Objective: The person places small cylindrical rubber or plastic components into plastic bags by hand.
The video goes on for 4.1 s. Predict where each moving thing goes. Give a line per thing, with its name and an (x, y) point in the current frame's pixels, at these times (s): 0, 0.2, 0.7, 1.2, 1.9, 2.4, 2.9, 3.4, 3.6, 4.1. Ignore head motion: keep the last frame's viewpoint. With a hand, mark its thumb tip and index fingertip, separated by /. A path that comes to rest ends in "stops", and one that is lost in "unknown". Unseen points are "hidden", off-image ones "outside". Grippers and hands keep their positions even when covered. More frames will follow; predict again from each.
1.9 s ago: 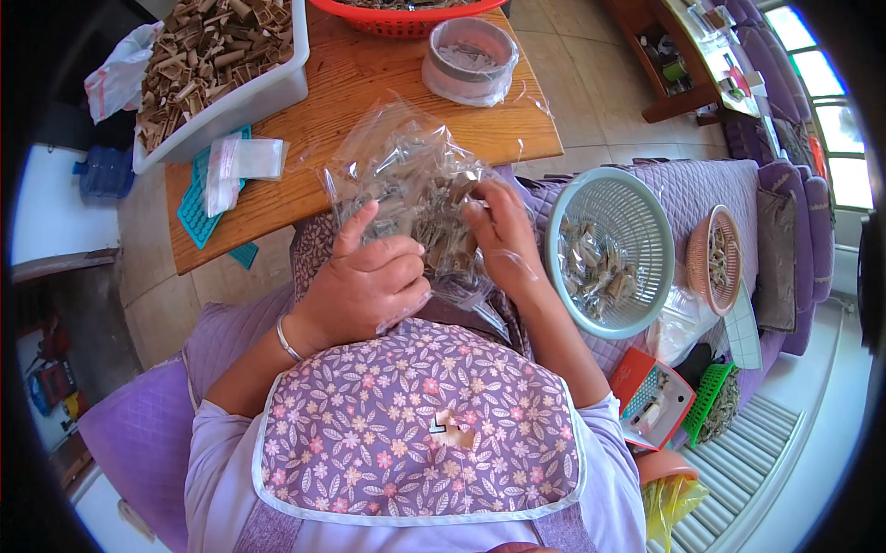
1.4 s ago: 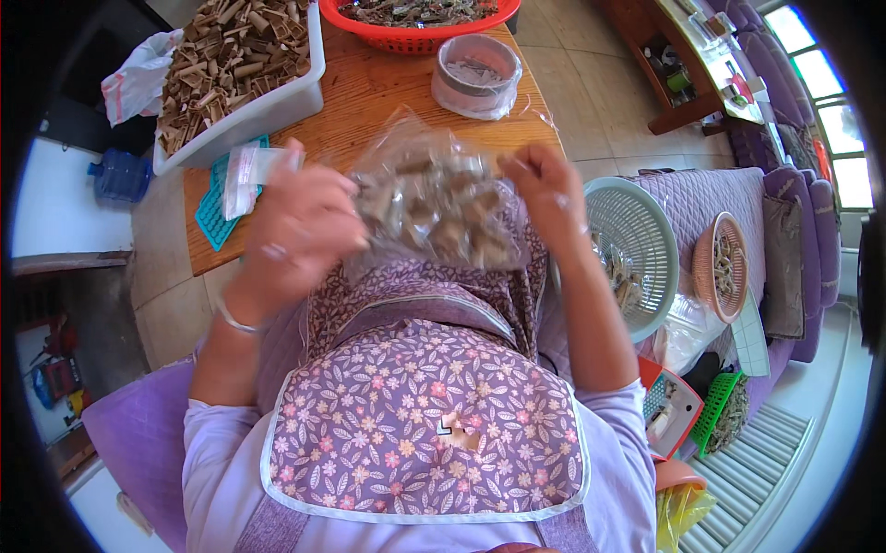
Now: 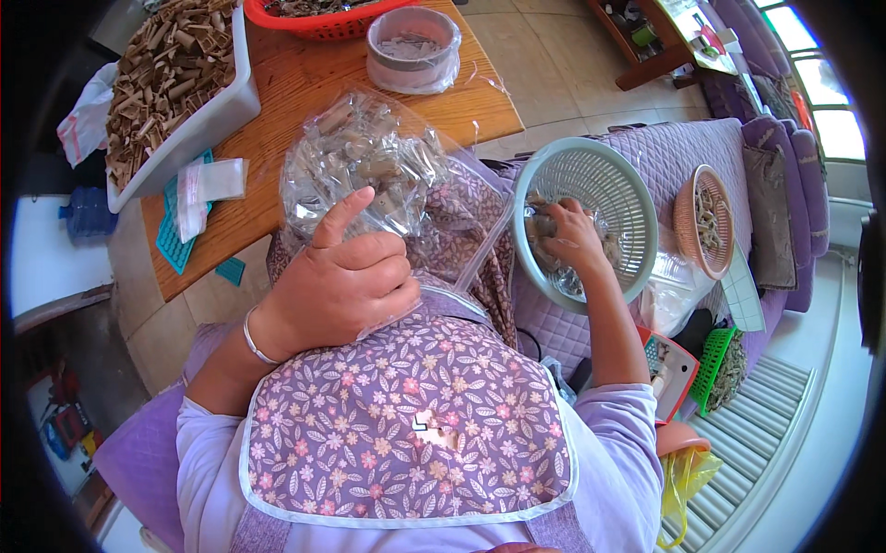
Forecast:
handful of small wrapped packets: (554, 228) (578, 218) (391, 174) hidden hidden hidden hidden hidden hidden hidden
handful of small wrapped packets: hidden hidden hidden (554, 230) (517, 225) (420, 152) hidden hidden hidden hidden
right hand: (550, 240)/(548, 210) (579, 225)/(583, 203) (416, 183)/(395, 129) (545, 251)/(543, 219) (521, 243)/(499, 208) (490, 208)/(447, 175) (429, 150)/(433, 114) (403, 198)/(400, 130) (513, 160)/(507, 128) (550, 188)/(558, 172)

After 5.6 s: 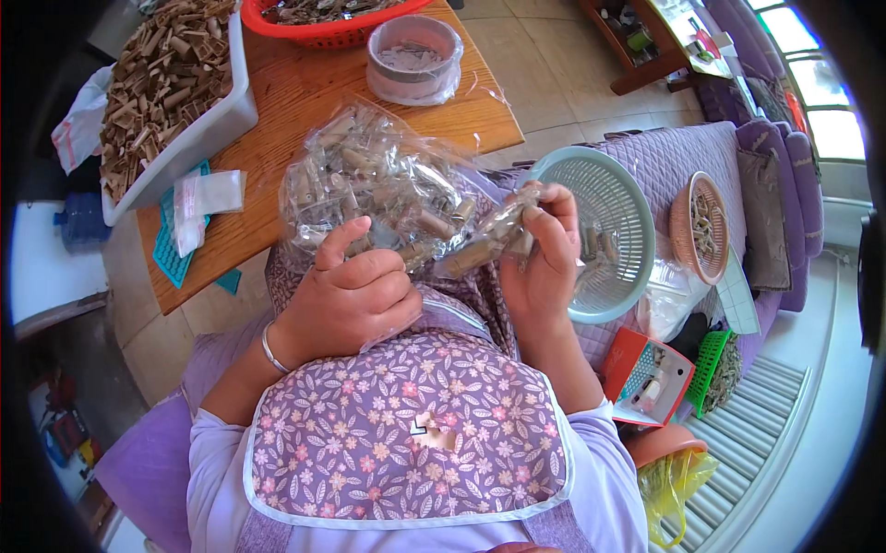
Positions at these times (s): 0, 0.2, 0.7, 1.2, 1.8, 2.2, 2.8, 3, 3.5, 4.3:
handful of small wrapped packets: (496, 232) (544, 221) (359, 188) hidden hidden hidden hidden hidden hidden hidden
handful of small wrapped packets: hidden hidden hidden (557, 251) (556, 223) (446, 245) hidden hidden hidden hidden
handful of small wrapped packets: hidden hidden hidden hidden hidden hidden (546, 247) (591, 231) (604, 237) (550, 208)
right hand: (538, 214)/(549, 194) (590, 195)/(590, 182) (365, 213)/(357, 181) (562, 262)/(554, 240) (555, 231)/(562, 206) (467, 249)/(463, 217) (549, 256)/(545, 244) (592, 228)/(598, 217) (602, 235)/(607, 237) (550, 211)/(561, 194)

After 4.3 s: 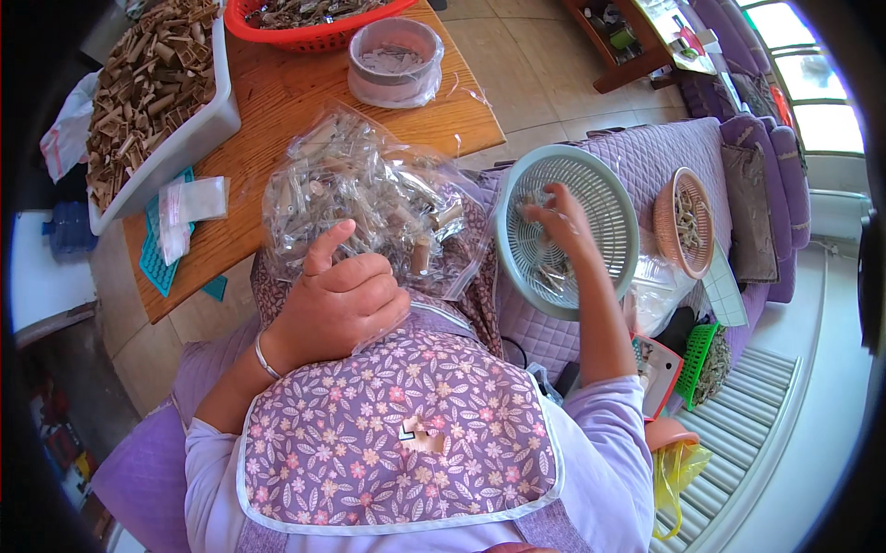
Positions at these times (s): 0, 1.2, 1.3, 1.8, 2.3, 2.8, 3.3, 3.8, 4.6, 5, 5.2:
large clear plastic bag of packets: (365, 202) (362, 202) (360, 200) (346, 205) (332, 221) (289, 241) (343, 266) (329, 231) (322, 229) (316, 235) (316, 235)
handful of small wrapped packets: hidden (545, 268) (541, 259) (490, 254) hidden hidden hidden hidden hidden hidden hidden
left hand: (391, 302)/(394, 308) (393, 301)/(402, 304) (396, 301)/(404, 304) (398, 309)/(405, 312) (347, 299)/(353, 307) (157, 234)/(153, 222) (272, 301)/(262, 288) (238, 262)/(226, 262) (273, 139)/(257, 131) (278, 152)/(259, 146) (275, 148)/(262, 138)
right hand: (535, 211)/(546, 194) (549, 270)/(551, 247) (538, 278)/(540, 255) (497, 284)/(480, 244) (475, 187)/(485, 145) (530, 137)/(522, 101) (516, 213)/(507, 189) (541, 171)/(544, 164) (277, 138)/(294, 121) (269, 124)/(283, 111) (266, 157)/(281, 135)

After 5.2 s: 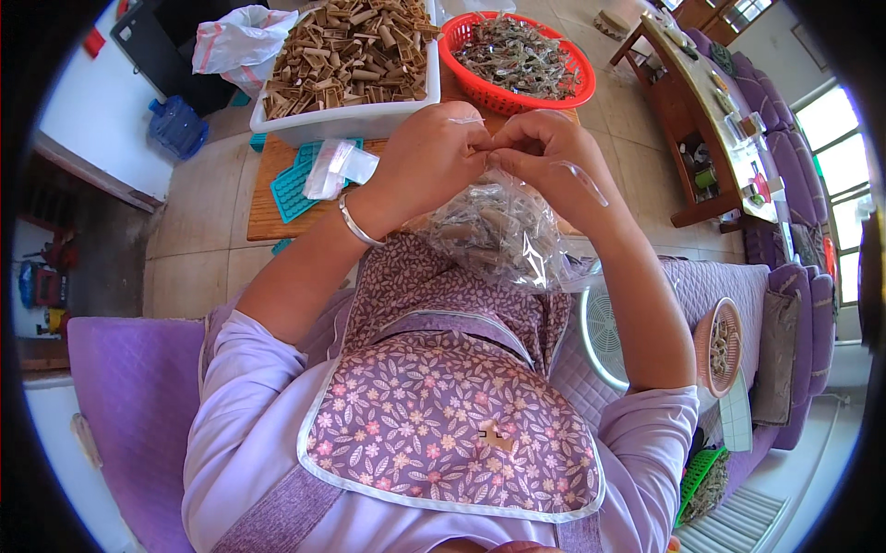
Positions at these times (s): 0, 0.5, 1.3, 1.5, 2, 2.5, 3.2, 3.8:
thin clear adhesive backing strip: hidden hidden hidden hidden (517, 156) (522, 157) (505, 161) (564, 190)
left hand: (489, 160)/(480, 149) (495, 174)/(489, 159) (493, 167)/(481, 158) (491, 165)/(480, 157) (503, 171)/(482, 165) (497, 173)/(484, 165) (498, 174)/(486, 167) (489, 181)/(475, 175)
right hand: (495, 160)/(503, 154) (515, 176)/(522, 171) (503, 162)/(506, 157) (496, 175)/(509, 173) (535, 152)/(533, 155) (522, 164)/(524, 168) (512, 165)/(511, 167) (577, 168)/(578, 168)

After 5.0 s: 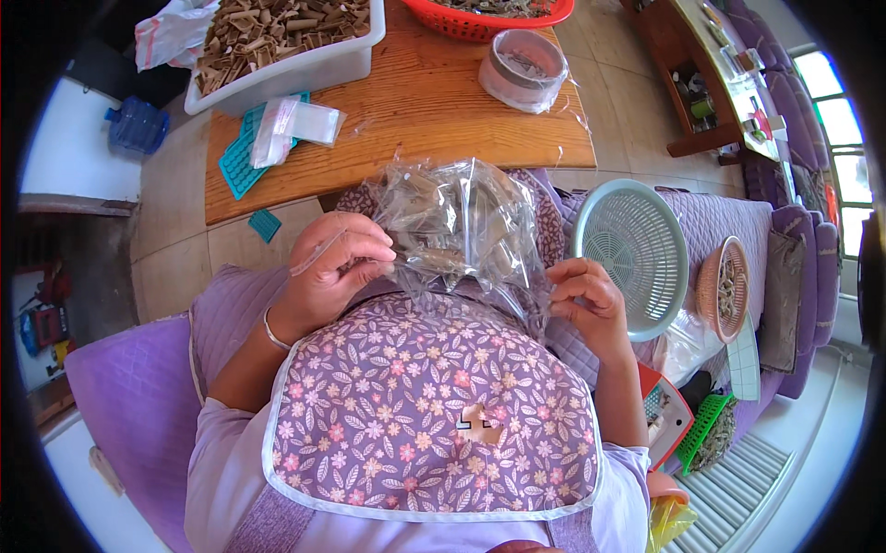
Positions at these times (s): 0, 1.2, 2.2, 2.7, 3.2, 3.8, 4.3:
large clear plastic bag of packets: (457, 235) (430, 152) (427, 168) (432, 177) (430, 178) (432, 183) (430, 186)
left hand: (389, 267)/(385, 256) (331, 210)/(324, 204) (313, 229)/(309, 235) (314, 235)/(309, 245) (322, 234)/(313, 248) (328, 235)/(318, 246) (334, 227)/(331, 231)
right hand: (552, 307)/(555, 293) (560, 227)/(561, 222) (549, 249)/(552, 253) (535, 265)/(547, 266) (527, 258)/(530, 254) (519, 265)/(522, 269) (530, 240)/(526, 246)

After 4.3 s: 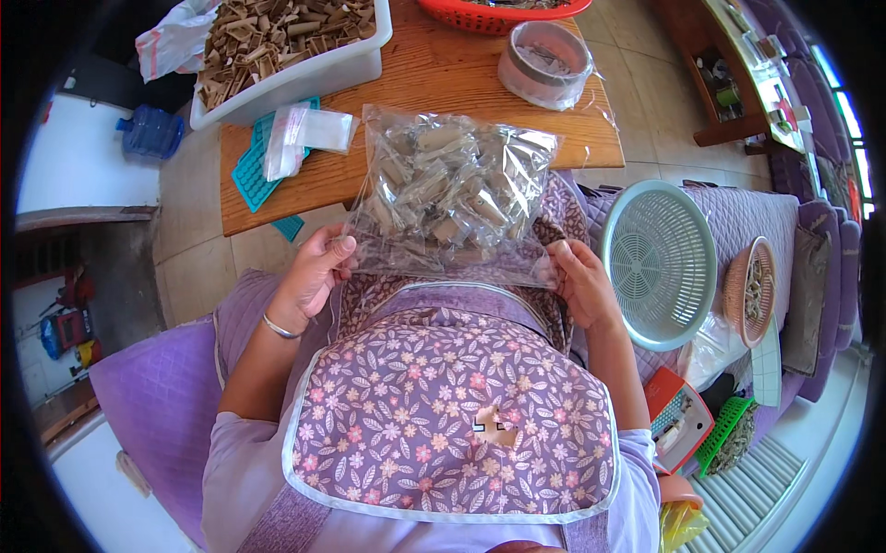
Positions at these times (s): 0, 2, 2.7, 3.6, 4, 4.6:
large clear plastic bag of packets: (451, 191) (454, 170) (458, 186) (717, 266) (665, 267) (515, 141)
left hand: (353, 236)/(350, 240) (369, 208)/(361, 181) (463, 170)/(462, 124) (546, 181)/(535, 158) (627, 168)/(640, 213) (443, 102)/(517, 135)
right hand: (557, 246)/(552, 251) (539, 202)/(549, 168) (539, 267)/(544, 261) (754, 326)/(749, 298) (719, 322)/(718, 289) (740, 302)/(740, 302)

